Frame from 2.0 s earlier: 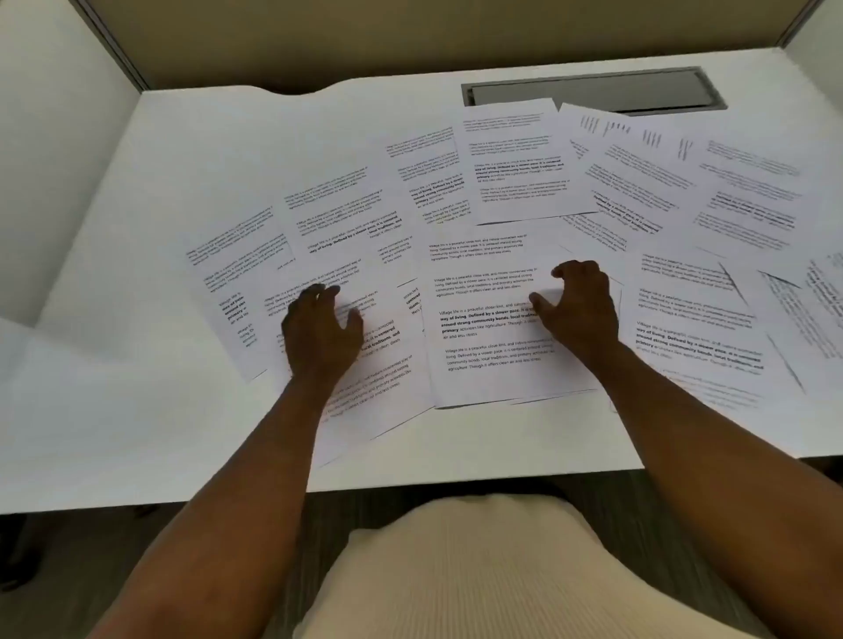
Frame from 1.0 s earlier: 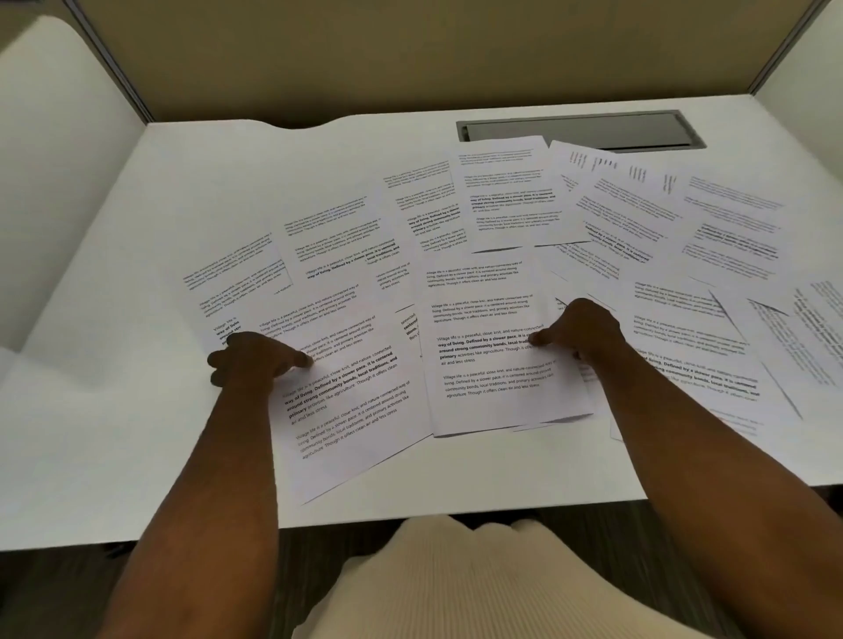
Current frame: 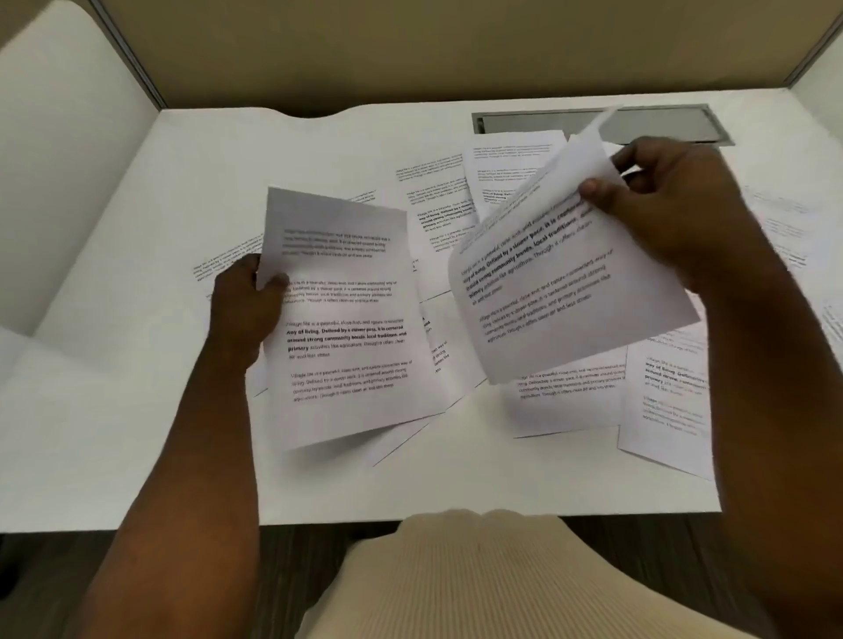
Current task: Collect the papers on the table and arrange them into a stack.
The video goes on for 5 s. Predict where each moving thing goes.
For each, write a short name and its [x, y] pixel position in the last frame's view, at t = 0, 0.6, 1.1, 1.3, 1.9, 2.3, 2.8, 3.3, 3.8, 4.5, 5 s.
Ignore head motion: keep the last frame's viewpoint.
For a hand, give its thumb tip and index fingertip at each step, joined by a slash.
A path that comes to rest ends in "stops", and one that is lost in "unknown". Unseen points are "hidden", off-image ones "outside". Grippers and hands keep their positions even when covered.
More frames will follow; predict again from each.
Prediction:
stack of printed papers: [560, 264] [468, 141] [442, 276] [452, 287] [469, 278] [470, 270] [472, 255] [431, 242] [453, 283] [518, 280] [519, 281]
printed paper sheet: [349, 316] [425, 340] hidden hidden hidden hidden hidden hidden hidden hidden hidden
printed paper sheet: [227, 264] [227, 264] [227, 264] [227, 264] [247, 298] [241, 243] [280, 86] [413, 212] hidden hidden hidden
printed paper sheet: [672, 395] [672, 395] [672, 395] [672, 395] [672, 395] [672, 395] [672, 395] [672, 395] [672, 395] [672, 395] outside
left hand: [283, 276]/[284, 262] [358, 249]/[357, 232] [360, 249]/[372, 239] [342, 262]/[348, 267] [256, 314]/[193, 327] [201, 236]/[191, 236] [194, 67]/[198, 55] [354, 232]/[350, 219] [392, 283]/[391, 258] [467, 275]/[475, 247] [468, 277]/[474, 247]
right hand: [581, 180]/[597, 185] [604, 125]/[607, 137] [496, 270]/[497, 259] [503, 278]/[502, 268] [518, 273]/[516, 260] [522, 270]/[520, 258] [525, 255]/[524, 244] [512, 240]/[507, 231] [548, 255]/[532, 277] [742, 405]/outside [760, 400]/[803, 412]

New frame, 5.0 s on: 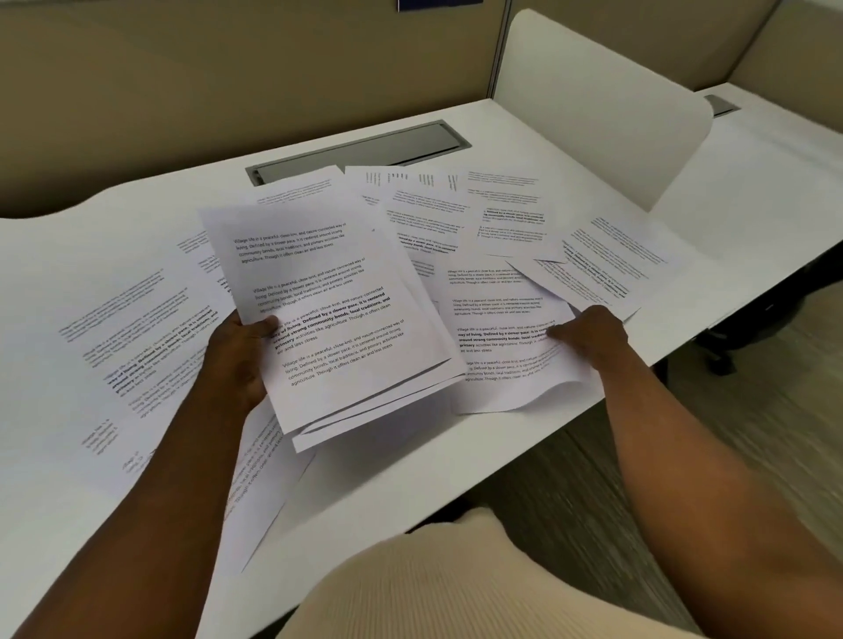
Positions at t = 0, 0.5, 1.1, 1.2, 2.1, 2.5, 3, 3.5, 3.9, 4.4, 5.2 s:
stack of printed papers: [333, 311] [326, 314] [307, 284] [306, 266] [334, 311] [341, 292] [351, 281] [350, 284] [353, 285] [328, 270] [298, 305]
printed paper sheet: [514, 332] [507, 332] [513, 206] [495, 191] hidden hidden hidden hidden hidden hidden hidden
printed paper sheet: [606, 264] [606, 264] [606, 264] [606, 264] [606, 264] [606, 264] [612, 282] [618, 286] [620, 281] [604, 155] hidden
left hand: [281, 326]/[275, 296] [274, 329]/[265, 301] [256, 309]/[262, 283] [256, 296]/[266, 274] [275, 314]/[275, 292] [290, 300]/[285, 275] [304, 290]/[301, 264] [302, 292]/[298, 269] [305, 294]/[303, 268] [263, 286]/[261, 263] [223, 310]/[196, 284]
right hand: [548, 332]/[577, 327] [560, 308]/[574, 303] [571, 170]/[574, 167] [558, 170]/[558, 170] [435, 280]/[430, 294] [559, 306]/[597, 303] [576, 312]/[643, 324] [587, 317]/[664, 334] [629, 318]/[675, 318] [626, 221]/[634, 219] [382, 274]/[362, 288]

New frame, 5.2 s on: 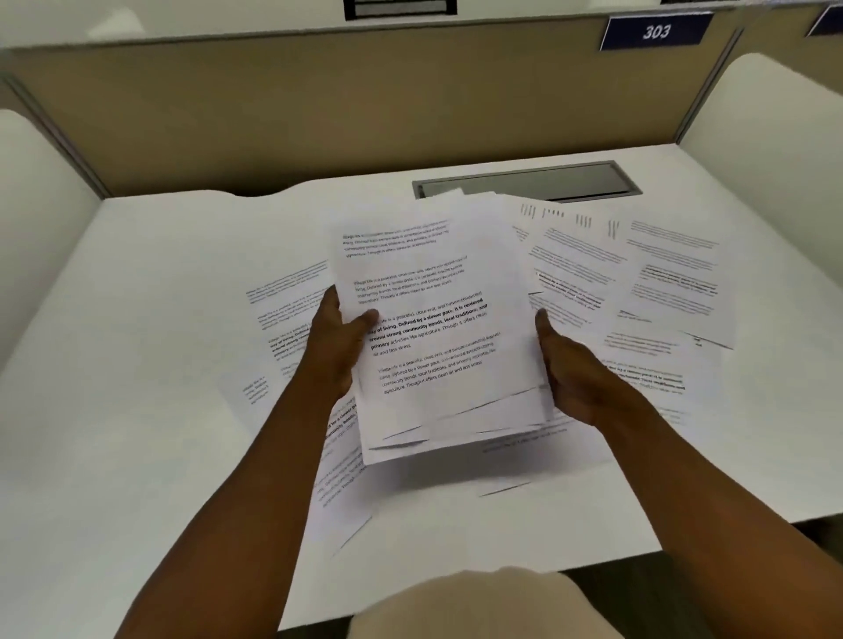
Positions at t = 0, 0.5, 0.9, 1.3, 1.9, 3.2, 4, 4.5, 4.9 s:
stack of printed papers: [441, 327] [460, 344] [455, 350] [452, 351] [467, 316] [462, 297] [459, 277] [409, 301] [418, 361]
printed paper sheet: [290, 316] [290, 316] [290, 316] [314, 325] [329, 279] hidden hidden hidden hidden
printed paper sheet: [345, 455] [345, 455] [345, 455] [345, 455] [345, 455] [337, 428] [351, 360] hidden hidden
left hand: [377, 314]/[361, 285] [290, 372]/[246, 366] [278, 360]/[210, 376] [293, 325]/[229, 331] [287, 269]/[284, 263] [323, 399]/[243, 379] [294, 305]/[298, 294] [328, 276]/[334, 262] [348, 313]/[363, 314]
right hand: [531, 318]/[506, 326] [514, 353]/[516, 341] [507, 356]/[513, 349] [506, 361]/[517, 352] [528, 335]/[530, 315] [519, 338]/[522, 318] [521, 319]/[519, 305] [490, 315]/[481, 298] [480, 346]/[476, 326]

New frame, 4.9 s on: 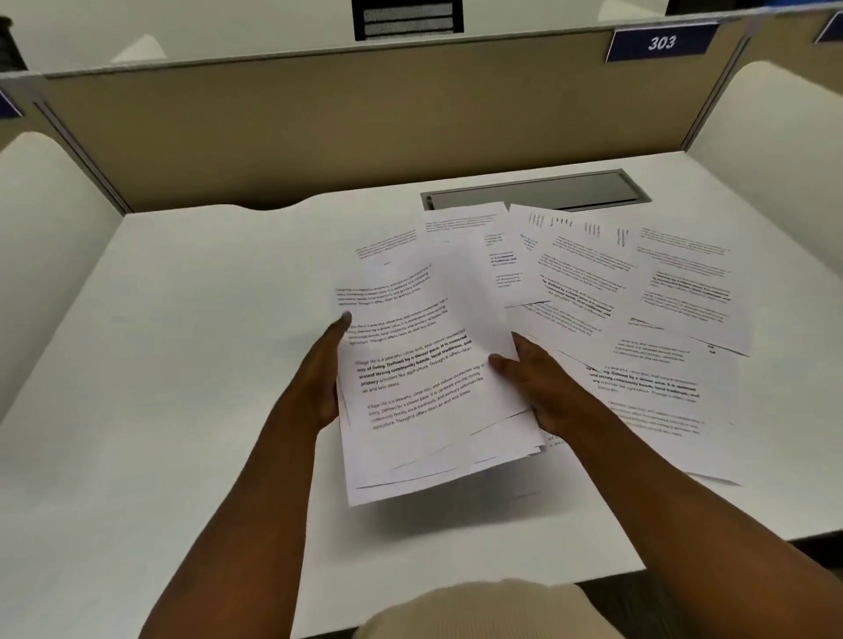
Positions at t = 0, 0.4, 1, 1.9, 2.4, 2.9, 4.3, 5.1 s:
stack of printed papers: [428, 369] [387, 322] [369, 307] [373, 308] [376, 308] [356, 291] [406, 311] [408, 304]
printed paper sheet: [530, 434] [530, 434] [530, 434] [536, 426] [522, 421] [554, 379] hidden hidden
left hand: [359, 322]/[374, 323] [347, 337]/[355, 312] [333, 323]/[335, 305] [336, 324]/[335, 306] [336, 321]/[336, 300] [323, 319]/[335, 305] [368, 323]/[368, 301] [371, 317]/[371, 298]
right hand: [490, 354]/[485, 334] [557, 356]/[571, 359] [564, 419]/[631, 394] [566, 420]/[613, 399] [570, 397]/[595, 377] [602, 288]/[599, 294] [662, 393]/[715, 394] [728, 352]/[747, 339]

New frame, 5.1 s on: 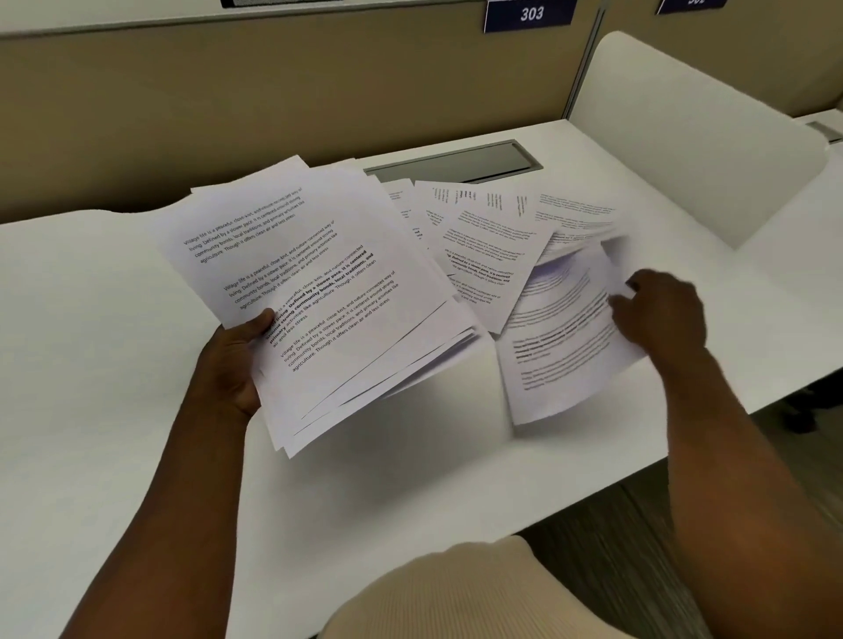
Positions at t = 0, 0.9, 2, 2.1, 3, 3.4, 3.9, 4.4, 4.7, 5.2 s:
stack of printed papers: [316, 296] [304, 252] [382, 322] [393, 334] [390, 313] [382, 297] [370, 221] [365, 272] [381, 333] [375, 372]
printed paper sheet: [564, 336] [575, 183] hidden hidden hidden hidden hidden hidden hidden hidden
printed paper sheet: [580, 221] [580, 221] [580, 221] [580, 221] [584, 231] [612, 200] [515, 144] hidden hidden hidden
left hand: [275, 315]/[274, 295] [258, 293]/[268, 272] [317, 333]/[310, 312] [336, 349]/[329, 330] [352, 334]/[363, 321] [338, 321]/[346, 305] [315, 257]/[308, 249] [308, 287]/[297, 267] [320, 339]/[312, 324] [327, 382]/[319, 372]
right hand: [615, 299]/[629, 284] [678, 197]/[678, 188] [471, 299]/[466, 294] [477, 303]/[468, 305] [591, 270]/[622, 263] [665, 202]/[667, 204] [563, 181]/[557, 182] [467, 258]/[456, 247] [456, 301]/[450, 296] [560, 278]/[566, 275]

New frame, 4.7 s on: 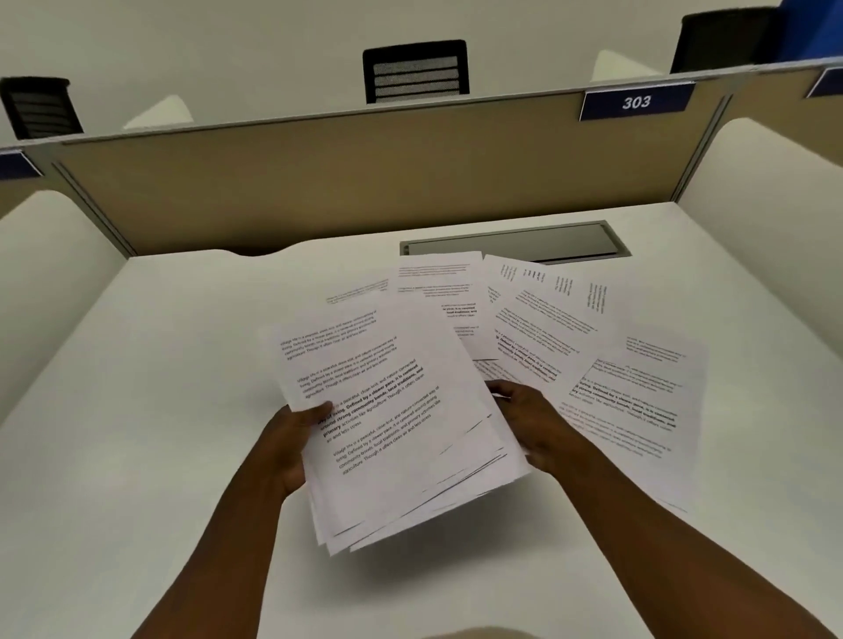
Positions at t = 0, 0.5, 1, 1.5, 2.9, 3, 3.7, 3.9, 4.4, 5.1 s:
stack of printed papers: [393, 415] [391, 446] [389, 447] [386, 441] [394, 372] [394, 384] [434, 401] [476, 347] [502, 334] [508, 326]
left hand: [336, 409]/[336, 391] [340, 447]/[340, 433] [340, 444]/[338, 423] [339, 443]/[335, 424] [326, 368]/[324, 345] [330, 377]/[330, 354] [363, 385]/[368, 373] [356, 377]/[355, 372] [361, 358]/[325, 360] [316, 330]/[314, 326]
right hand: [473, 400]/[470, 393] [608, 394]/[618, 390] [632, 428]/[698, 432] [669, 413]/[685, 416] [481, 372]/[470, 358] [483, 374]/[471, 364] [497, 408]/[493, 386] [524, 381]/[530, 364] [550, 361]/[554, 354] [564, 361]/[559, 346]

